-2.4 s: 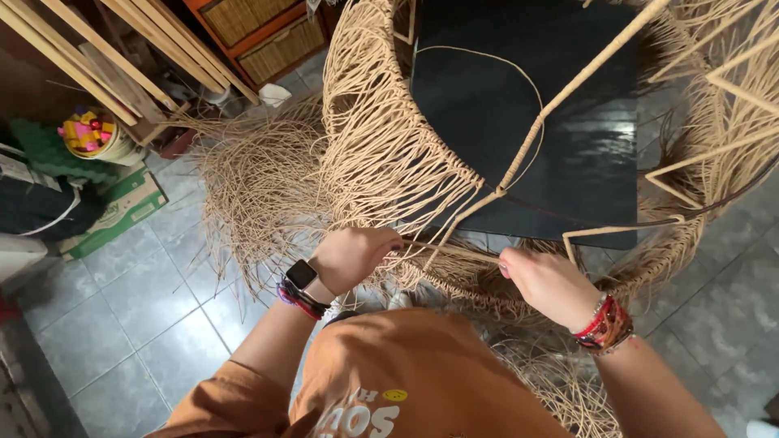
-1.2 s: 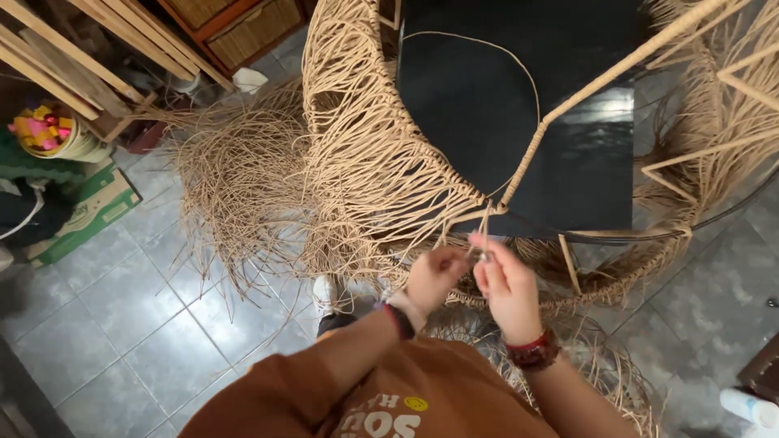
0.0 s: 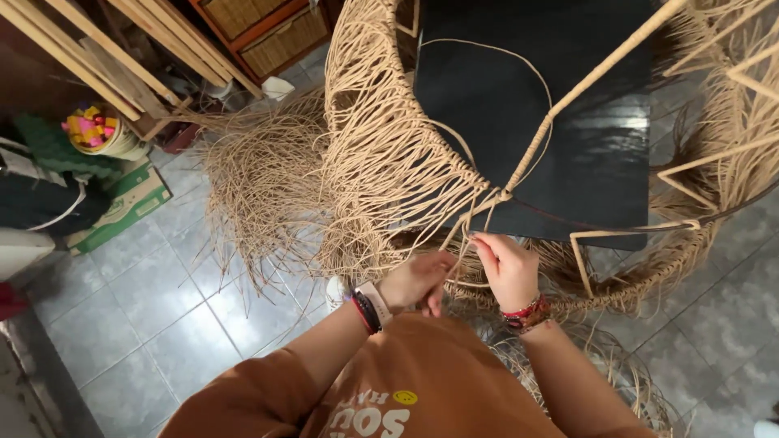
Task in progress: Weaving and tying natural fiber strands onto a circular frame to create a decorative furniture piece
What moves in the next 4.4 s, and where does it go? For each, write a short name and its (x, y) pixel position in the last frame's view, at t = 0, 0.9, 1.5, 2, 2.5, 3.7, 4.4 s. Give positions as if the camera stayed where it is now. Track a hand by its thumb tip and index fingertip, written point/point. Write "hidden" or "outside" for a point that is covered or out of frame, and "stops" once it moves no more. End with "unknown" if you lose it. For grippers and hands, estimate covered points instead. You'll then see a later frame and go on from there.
tan fiber strand: (464, 247) (438, 256) (442, 253) (438, 256) (441, 252) (435, 252) (486, 215)
left hand: (447, 267)/(460, 266) (433, 323)/(425, 338) (436, 306)/(435, 308) (444, 290)/(450, 297) (438, 302)/(432, 296) (384, 266)/(383, 267) (448, 165)/(457, 199)
right hand: (477, 240)/(473, 239) (467, 241)/(454, 226) (463, 242)/(449, 229) (459, 239)/(448, 227) (458, 239)/(446, 227) (464, 236)/(452, 230) (496, 230)/(485, 226)

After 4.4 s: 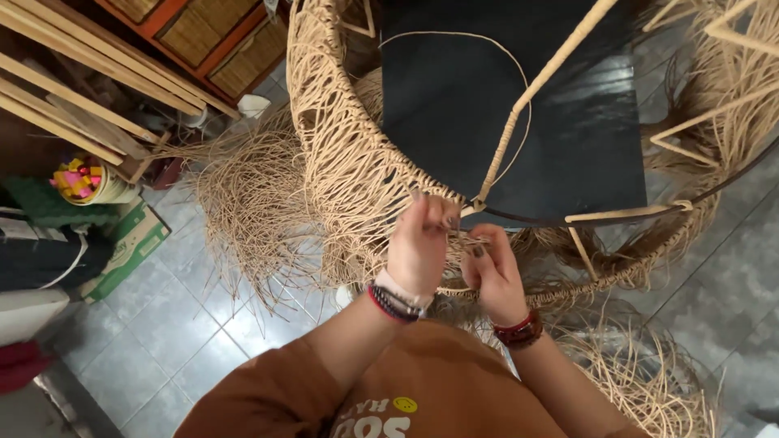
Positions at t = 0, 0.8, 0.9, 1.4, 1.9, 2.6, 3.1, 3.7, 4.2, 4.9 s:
tan fiber strand: (463, 234) (444, 231) (444, 230) (442, 240) (443, 237) (434, 244) (430, 243) hidden hidden hidden
left hand: (413, 190)/(428, 225) (403, 85)/(422, 118) (403, 84)/(423, 117) (411, 262)/(411, 298) (432, 271)/(425, 299) (384, 252)/(400, 267) (363, 229)/(341, 243) (331, 138)/(333, 97) (309, 91)/(322, 91) (322, 108)/(331, 99)
right hand: (477, 245)/(466, 242) (472, 259)/(459, 266) (473, 260)/(459, 266) (439, 290)/(429, 279) (467, 213)/(467, 199) (459, 201)/(461, 200) (462, 205)/(461, 201) (363, 192)/(362, 162) (351, 170)/(356, 145) (350, 158)/(345, 151)

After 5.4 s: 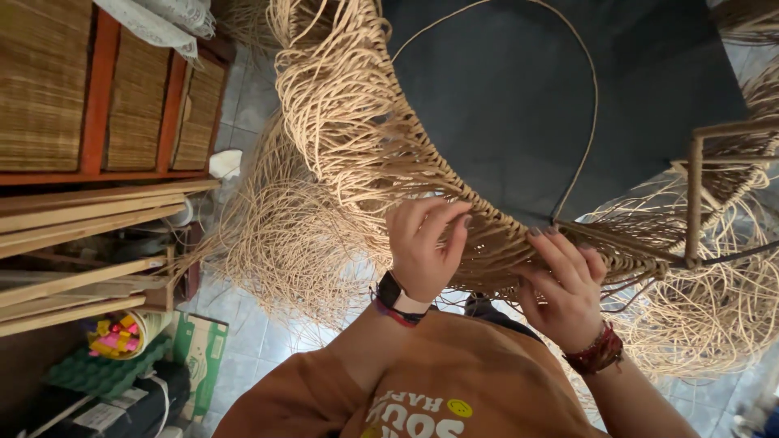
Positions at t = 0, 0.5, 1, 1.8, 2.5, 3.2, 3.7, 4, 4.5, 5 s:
left hand: (465, 216)/(467, 205) (483, 209)/(473, 215) (504, 220)/(487, 229) (512, 233)/(502, 240) (513, 233)/(511, 228) (514, 232)/(511, 231) (554, 242)/(565, 237) (567, 241)/(583, 247) (573, 235)/(587, 250) (577, 233)/(598, 252)
right hand: (522, 274)/(514, 272) (532, 290)/(518, 276) (529, 292)/(520, 275) (536, 295)/(522, 275) (523, 305)/(526, 245) (528, 315)/(553, 260) (531, 317)/(559, 262) (529, 313)/(553, 261) (549, 316)/(573, 273) (551, 314)/(575, 271)

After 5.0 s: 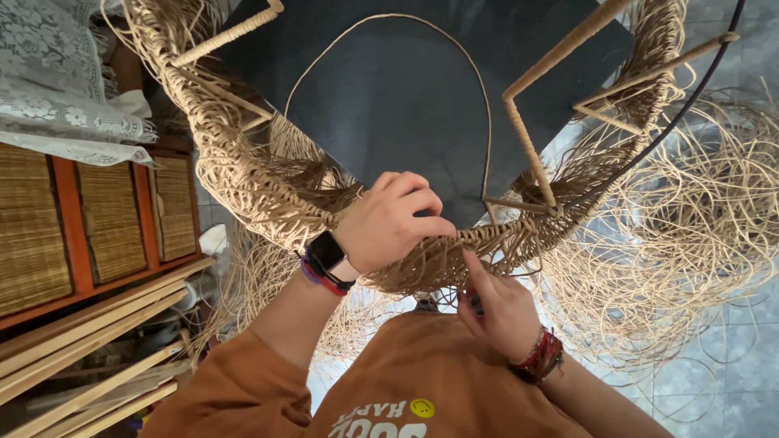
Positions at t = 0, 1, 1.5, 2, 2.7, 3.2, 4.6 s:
left hand: (429, 221)/(450, 232) (452, 218)/(472, 231) (450, 219)/(469, 229) (288, 200)/(310, 202) (316, 208)/(326, 215) (329, 224)/(335, 225) (334, 214)/(357, 230)
right hand: (464, 296)/(465, 251) (465, 298)/(466, 249) (465, 296)/(465, 251) (468, 292)/(464, 254) (456, 273)/(452, 242) (460, 274)/(453, 243) (498, 266)/(497, 236)

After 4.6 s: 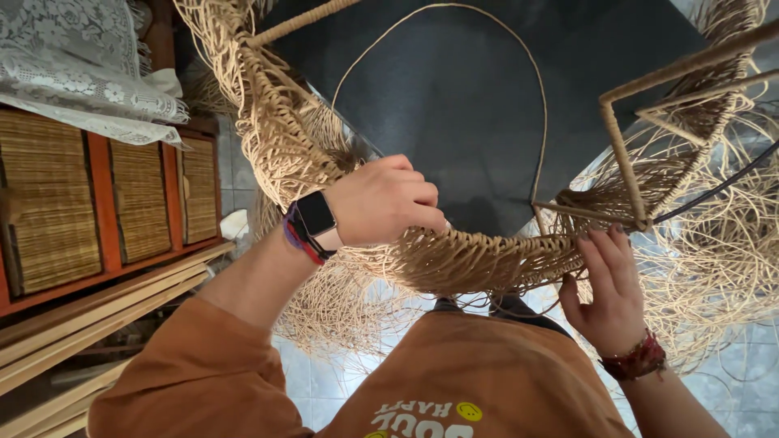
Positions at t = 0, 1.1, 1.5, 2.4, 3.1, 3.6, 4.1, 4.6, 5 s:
left hand: (409, 210)/(434, 229) (447, 224)/(451, 230) (451, 227)/(455, 230) (491, 228)/(491, 233) (488, 231)/(504, 237) (499, 230)/(515, 237) (508, 227)/(525, 237) (520, 223)/(540, 236) (532, 221)/(550, 236)
right hand: (574, 274)/(581, 244) (584, 277)/(604, 242) (586, 278)/(603, 242) (585, 277)/(603, 243) (589, 278)/(608, 246) stops

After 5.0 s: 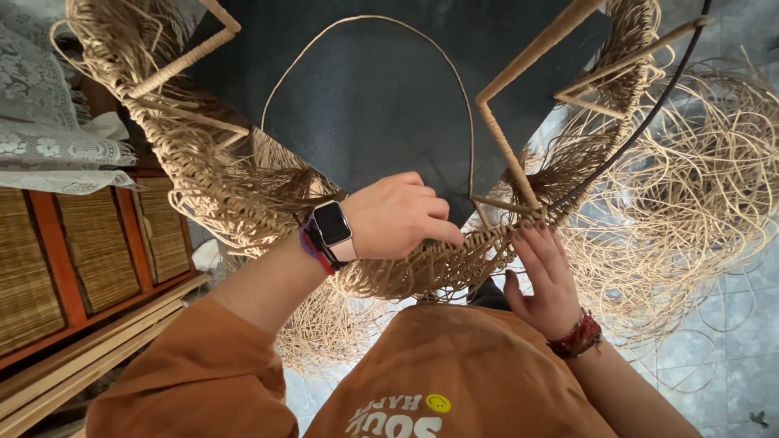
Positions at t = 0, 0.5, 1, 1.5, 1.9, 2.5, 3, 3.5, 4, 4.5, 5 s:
left hand: (431, 226)/(448, 238) (443, 223)/(457, 239) (456, 221)/(469, 238) (464, 215)/(484, 231) (461, 212)/(487, 230) (458, 216)/(486, 231) (476, 214)/(505, 217) (518, 233)/(493, 233) (509, 251)/(533, 216) (504, 244)/(521, 226) (675, 375)/(700, 371)
right hand: (511, 269)/(515, 238) (519, 268)/(525, 238) (518, 268)/(523, 237) (518, 269)/(522, 238) (519, 268)/(522, 237) (520, 268)/(522, 237) (520, 269)/(523, 237) (529, 277)/(543, 243) (508, 271)/(525, 228) (499, 285)/(527, 228) (637, 345)/(672, 306)

